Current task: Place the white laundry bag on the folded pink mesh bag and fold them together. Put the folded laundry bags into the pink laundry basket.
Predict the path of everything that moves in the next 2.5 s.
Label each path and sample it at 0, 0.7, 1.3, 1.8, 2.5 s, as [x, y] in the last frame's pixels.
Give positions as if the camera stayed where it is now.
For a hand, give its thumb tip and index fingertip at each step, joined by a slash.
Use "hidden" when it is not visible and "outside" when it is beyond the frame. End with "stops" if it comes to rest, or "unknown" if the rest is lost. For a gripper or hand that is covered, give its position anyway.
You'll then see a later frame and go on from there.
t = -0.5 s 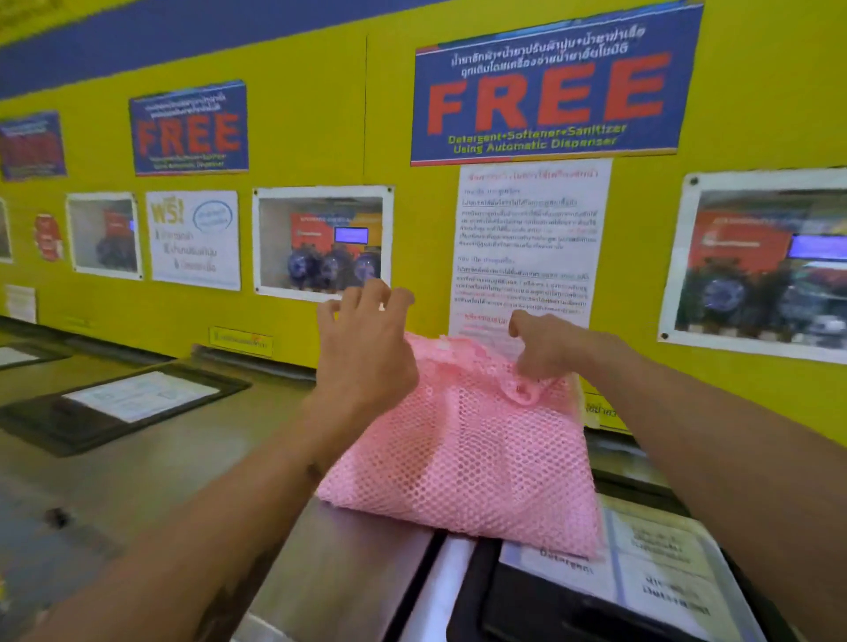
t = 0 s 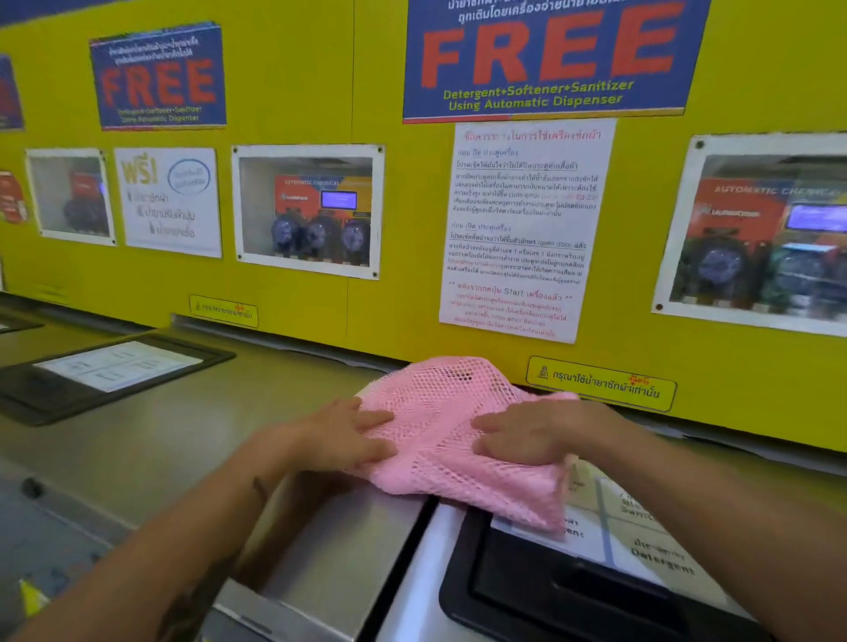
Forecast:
pink mesh laundry bag bundle with white bag inside: [457, 434] [423, 470] [396, 498] outside hidden
left hand: [384, 441]/[379, 409] [378, 449]/[363, 391] [318, 479]/[338, 403] outside unknown
right hand: [472, 441]/[472, 424] [468, 430]/[443, 396] [458, 478]/[439, 424] outside outside

